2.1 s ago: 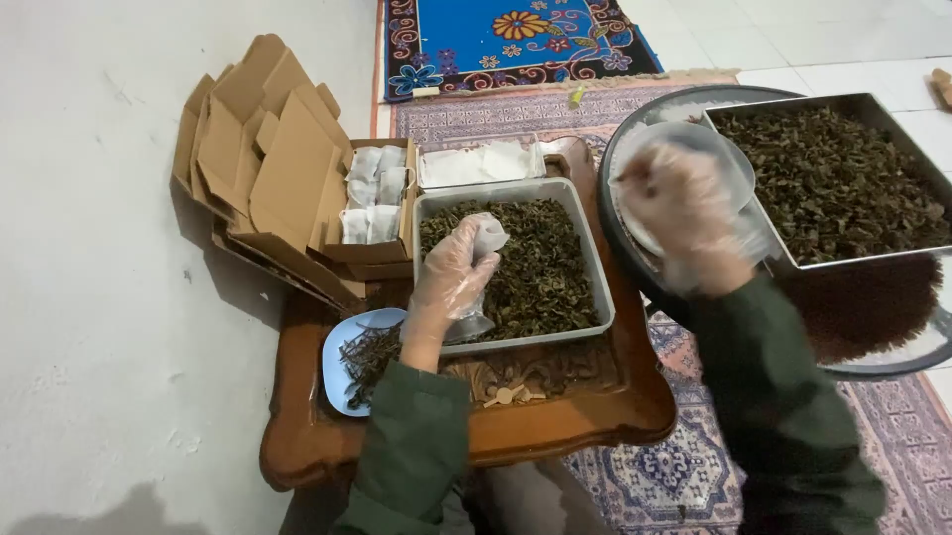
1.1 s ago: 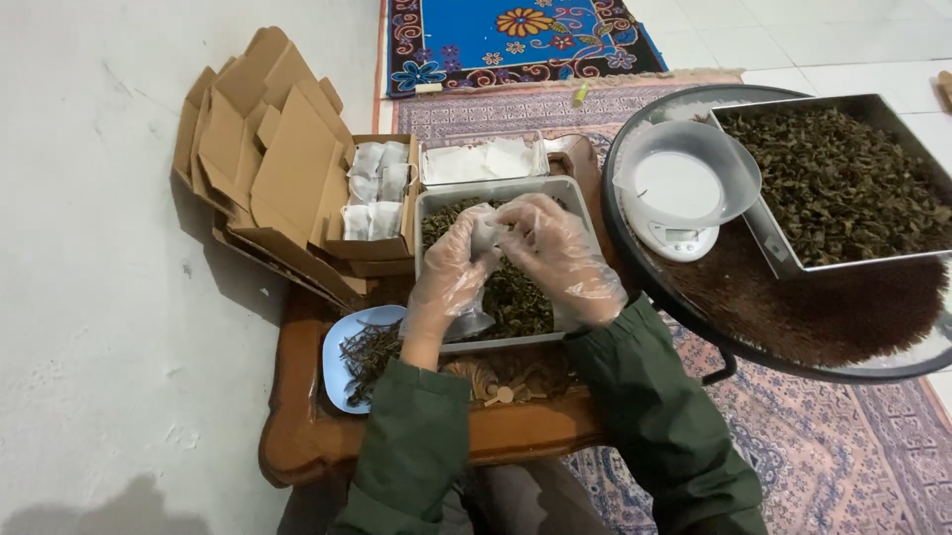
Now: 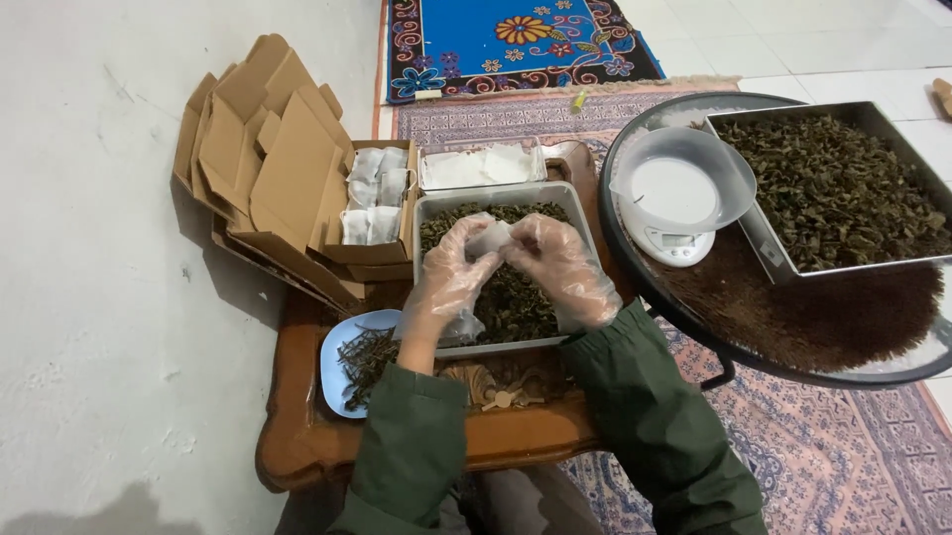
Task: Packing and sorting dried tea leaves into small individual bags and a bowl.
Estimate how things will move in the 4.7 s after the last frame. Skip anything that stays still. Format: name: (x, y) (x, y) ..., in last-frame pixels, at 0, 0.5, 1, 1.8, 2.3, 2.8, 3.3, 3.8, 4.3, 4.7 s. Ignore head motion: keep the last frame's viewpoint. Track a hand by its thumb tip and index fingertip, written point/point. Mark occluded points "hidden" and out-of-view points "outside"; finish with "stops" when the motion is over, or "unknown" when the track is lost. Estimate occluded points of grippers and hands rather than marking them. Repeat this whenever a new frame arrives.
small white tea bag: (489, 239) (488, 243) (497, 246) (502, 230) (400, 179) (384, 188) (374, 196) stops
left hand: (505, 255)/(492, 225) (503, 256)/(496, 239) (512, 259)/(501, 245) (514, 262)/(501, 236) (523, 294)/(522, 272) (537, 283)/(526, 280) (504, 269)/(499, 272) (499, 266)/(497, 251) (503, 255)/(491, 234) (484, 257)/(493, 245)
right hand: (511, 253)/(511, 239) (501, 250)/(500, 248) (501, 242)/(504, 239) (505, 224)/(494, 217) (400, 165)/(404, 177) (383, 171)/(387, 175) (395, 173)/(395, 180) (521, 307)/(518, 236) (513, 276)/(496, 250) (548, 249)/(533, 240)

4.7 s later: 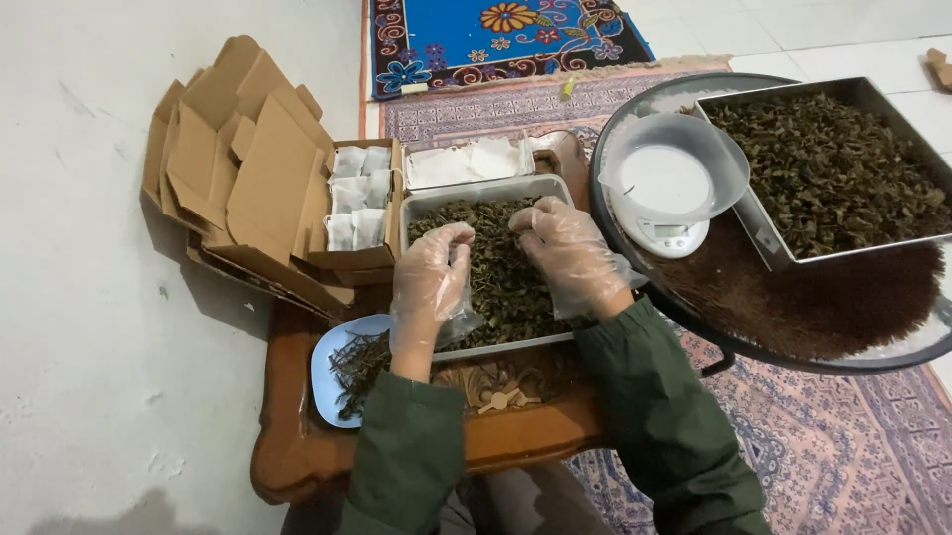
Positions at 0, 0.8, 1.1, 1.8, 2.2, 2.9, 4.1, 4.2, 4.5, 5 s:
short dark tea stem: hidden hidden hidden hidden hidden (481, 250) (476, 269) (478, 265) hidden hidden
left hand: (464, 250)/(474, 237) (478, 248)/(487, 235) (486, 252)/(489, 239) (380, 336)/(385, 318) (406, 336)/(385, 290) (481, 272)/(481, 248) (485, 275)/(481, 264) (480, 278)/(474, 272) (409, 305)/(416, 300) (320, 365)/(325, 353)
right hand: (530, 240)/(515, 231) (490, 249)/(484, 240) (489, 250)/(490, 246) (499, 259)/(494, 255) (497, 276)/(505, 258) (478, 257)/(477, 252) (487, 265)/(486, 260) (488, 258)/(489, 253) (473, 254)/(471, 251) (394, 346)/(363, 327)

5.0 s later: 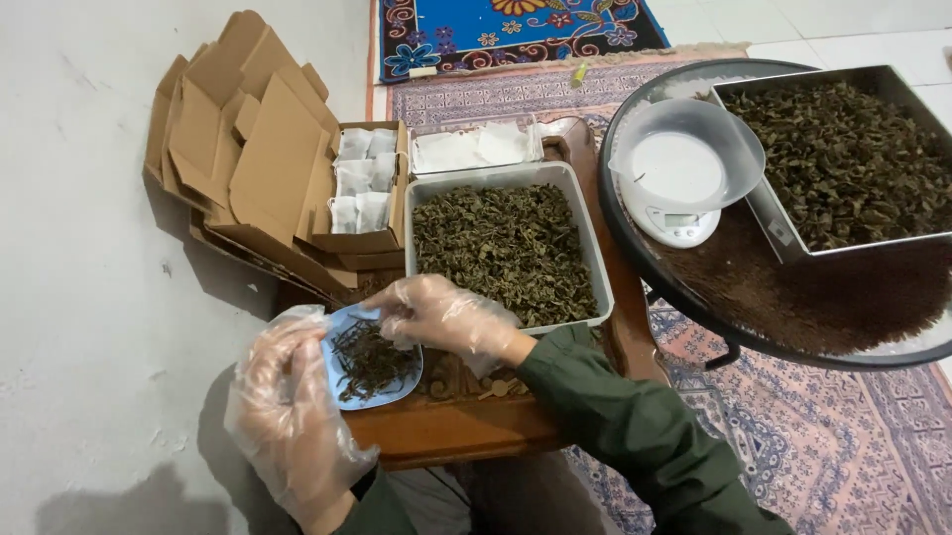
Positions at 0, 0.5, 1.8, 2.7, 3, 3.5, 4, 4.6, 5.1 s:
left hand: (322, 348)/(327, 335) (366, 362)/(378, 344) (438, 285)/(435, 278) (456, 293)/(462, 283) (465, 299)/(467, 292) (446, 291)/(465, 275) (446, 294)/(468, 279) (467, 285)/(469, 280) (380, 337)/(383, 322)
right hand: (397, 332)/(366, 312) (451, 257)/(440, 250) (484, 276)/(497, 264) (489, 276)/(488, 264) (497, 263)/(495, 257) (476, 296)/(475, 293) (472, 293)/(478, 287) (473, 291)/(469, 284) (488, 286)/(480, 284)

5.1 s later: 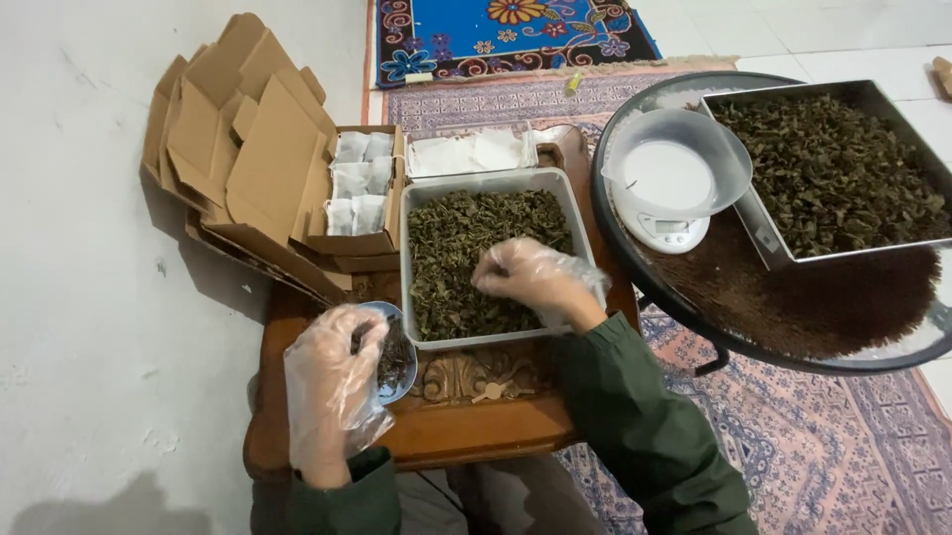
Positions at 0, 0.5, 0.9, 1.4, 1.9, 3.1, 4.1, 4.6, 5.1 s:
thin brown tea stem: hidden hidden hidden hidden hidden hidden (450, 278) (401, 289) hidden
left hand: (378, 339)/(381, 324) (362, 345)/(362, 332) (405, 327)/(406, 307) (462, 314)/(449, 303) (440, 321)/(430, 311) (451, 295)/(438, 288) (453, 290)/(446, 284) (390, 301)/(389, 295) (377, 344)/(368, 313)
right hand: (485, 289)/(478, 287) (487, 308)/(484, 302) (481, 286)/(479, 282) (441, 303)/(450, 302) (456, 296)/(444, 299) (474, 281)/(464, 276) (460, 290)/(453, 277) (475, 266)/(476, 262) (509, 245)/(495, 239)

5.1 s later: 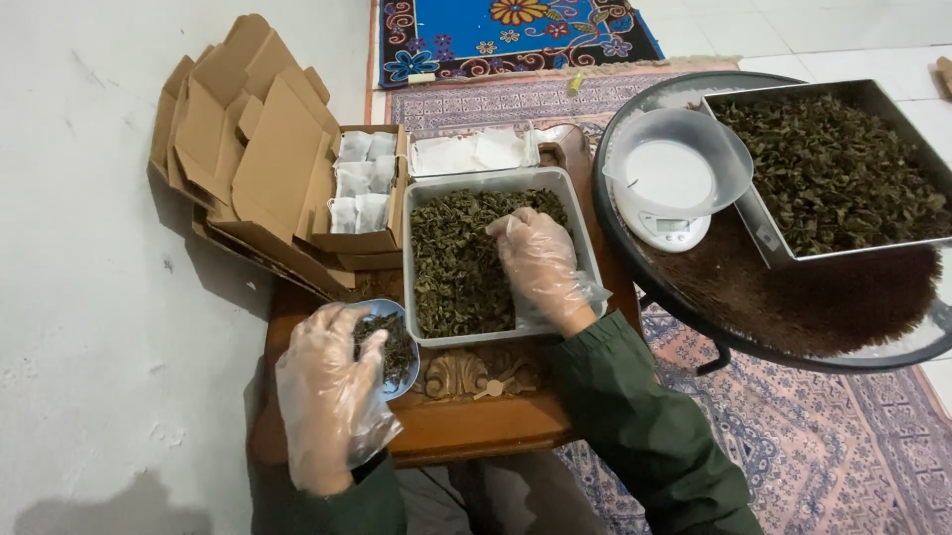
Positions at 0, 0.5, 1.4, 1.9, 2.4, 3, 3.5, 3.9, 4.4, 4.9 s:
left hand: (377, 342)/(368, 311) (458, 300)/(455, 281) (461, 286)/(459, 269) (451, 293)/(438, 281) (283, 338)/(285, 320) (354, 323)/(354, 307) (410, 264)/(417, 253) (412, 263)/(420, 252) (405, 264)/(417, 250) (431, 275)/(436, 258)
right hand: (508, 244)/(495, 239) (496, 249)/(495, 247) (464, 283)/(457, 275) (453, 296)/(444, 285) (386, 331)/(363, 322) (414, 315)/(373, 291) (469, 258)/(462, 234) (479, 281)/(471, 263) (509, 238)/(507, 223) (479, 283)/(478, 262)

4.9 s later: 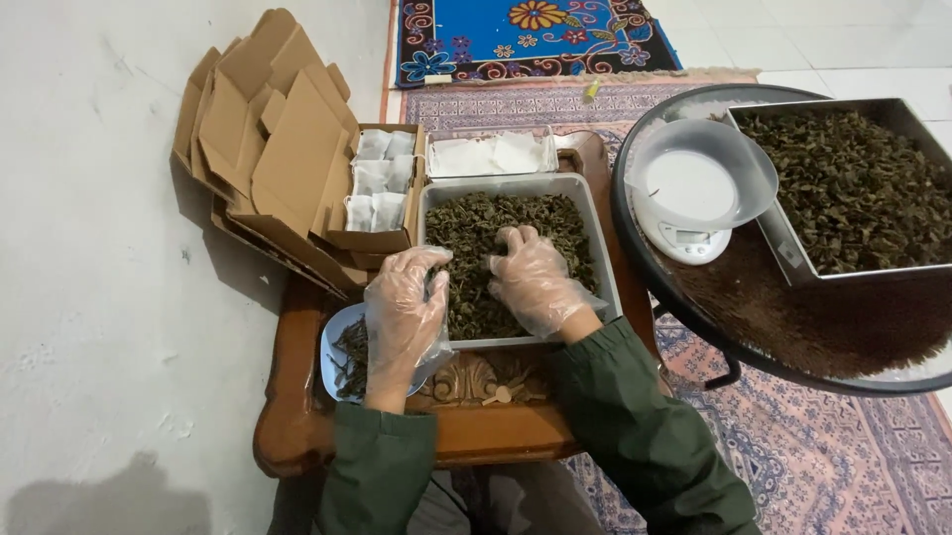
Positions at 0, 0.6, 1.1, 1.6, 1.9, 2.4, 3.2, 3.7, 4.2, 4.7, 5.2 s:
long dark tea stem: hidden hidden hidden hidden hidden hidden hidden (455, 279) (449, 282) (377, 317) hidden
left hand: (448, 278)/(453, 262) (469, 296)/(471, 271) (472, 285)/(471, 280) (404, 300)/(405, 293) (384, 349)/(378, 328) (455, 293)/(451, 278) (465, 289)/(461, 268) (460, 286)/(456, 279) (459, 289)/(456, 282) (392, 313)/(387, 305) (405, 335)/(397, 309)
right hand: (493, 288)/(492, 266) (478, 289)/(472, 278) (480, 293)/(481, 284) (502, 261)/(487, 265) (500, 275)/(503, 272) (489, 294)/(491, 282) (467, 289)/(466, 283) (474, 289)/(475, 283) (469, 292)/(468, 284) (533, 250)/(533, 235) (475, 303)/(450, 271)

